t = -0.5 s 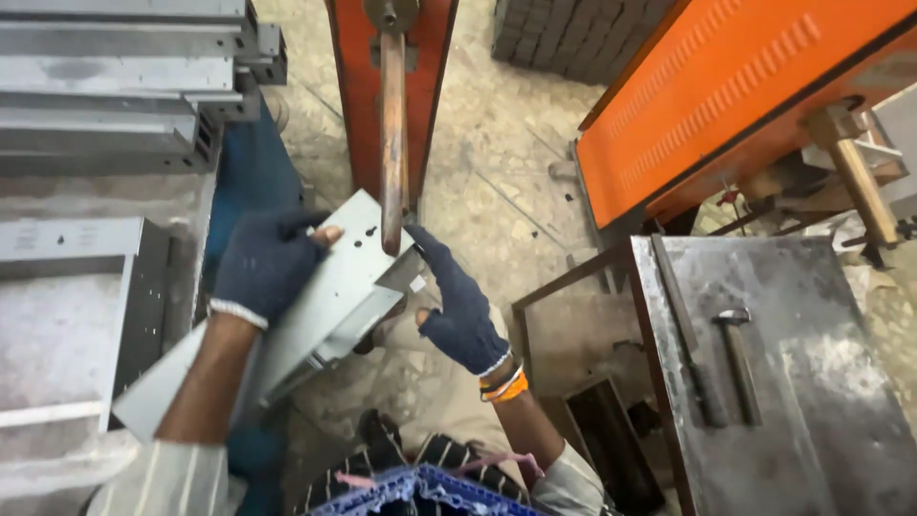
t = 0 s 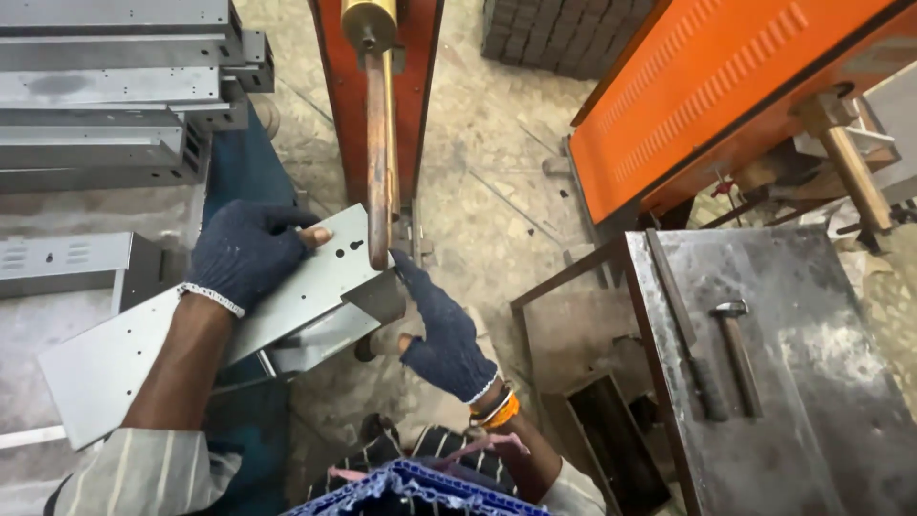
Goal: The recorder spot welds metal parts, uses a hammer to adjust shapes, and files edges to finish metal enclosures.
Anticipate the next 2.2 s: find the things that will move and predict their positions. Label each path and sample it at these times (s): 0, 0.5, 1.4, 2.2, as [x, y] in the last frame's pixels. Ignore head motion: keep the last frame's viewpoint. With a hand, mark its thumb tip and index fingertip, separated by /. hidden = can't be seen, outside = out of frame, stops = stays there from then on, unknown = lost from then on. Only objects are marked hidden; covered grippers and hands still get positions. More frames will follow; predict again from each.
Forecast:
grey sheet-metal enclosure: [236, 322] [257, 349] [426, 464] [624, 392]
left hand: [326, 233]/[312, 224] [320, 244]/[310, 241] [498, 362]/[491, 339] [619, 262]/[621, 256]
right hand: [409, 335]/[403, 253] [411, 324]/[409, 264] [537, 358]/[530, 346] [631, 441]/[651, 449]

